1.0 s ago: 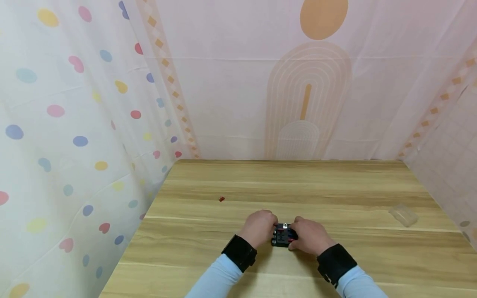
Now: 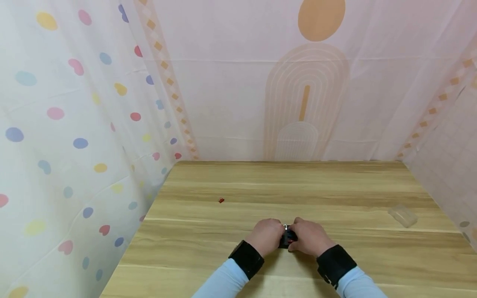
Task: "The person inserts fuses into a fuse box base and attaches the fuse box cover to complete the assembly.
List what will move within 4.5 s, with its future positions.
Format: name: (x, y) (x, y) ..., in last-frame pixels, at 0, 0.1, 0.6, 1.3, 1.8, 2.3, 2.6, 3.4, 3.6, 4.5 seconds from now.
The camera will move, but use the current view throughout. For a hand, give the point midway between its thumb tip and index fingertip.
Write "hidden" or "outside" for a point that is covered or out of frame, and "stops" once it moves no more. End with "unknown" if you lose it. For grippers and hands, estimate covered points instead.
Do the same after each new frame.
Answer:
left hand: (267, 235) (268, 235) (268, 235) (268, 235) (268, 235) (268, 235) (268, 235) (268, 235) (266, 232) (239, 215)

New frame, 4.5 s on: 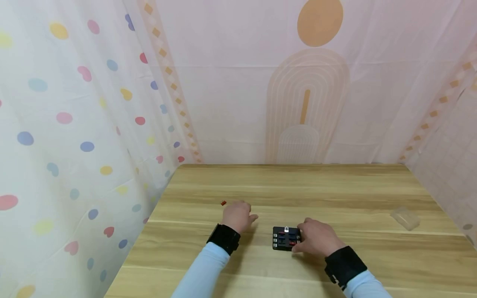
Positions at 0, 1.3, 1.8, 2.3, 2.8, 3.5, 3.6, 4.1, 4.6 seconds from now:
small red blade fuse: (224, 203) hidden hidden hidden hidden hidden hidden hidden (238, 205)
left hand: (241, 217) (216, 201) (215, 205) (215, 207) (216, 207) (215, 206) (215, 206) (219, 206) (225, 207)

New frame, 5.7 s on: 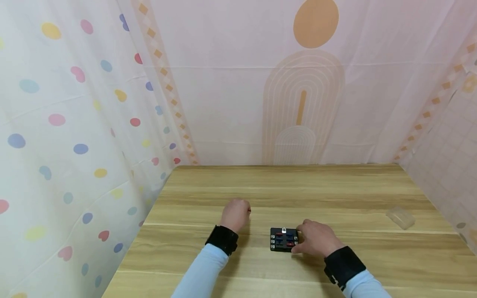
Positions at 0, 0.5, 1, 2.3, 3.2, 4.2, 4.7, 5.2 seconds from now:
small red blade fuse: (250, 211) (255, 214) (261, 217) (276, 231) hidden hidden hidden hidden
left hand: (238, 211) (244, 214) (250, 218) (266, 236) (269, 244) stops

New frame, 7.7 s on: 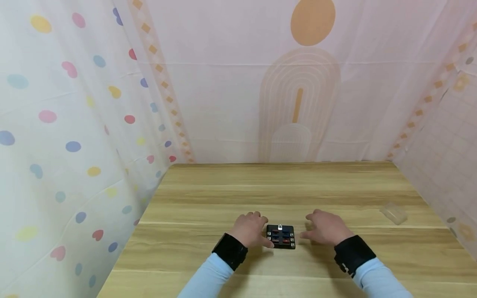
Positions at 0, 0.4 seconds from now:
right hand: (292, 226) (314, 216)

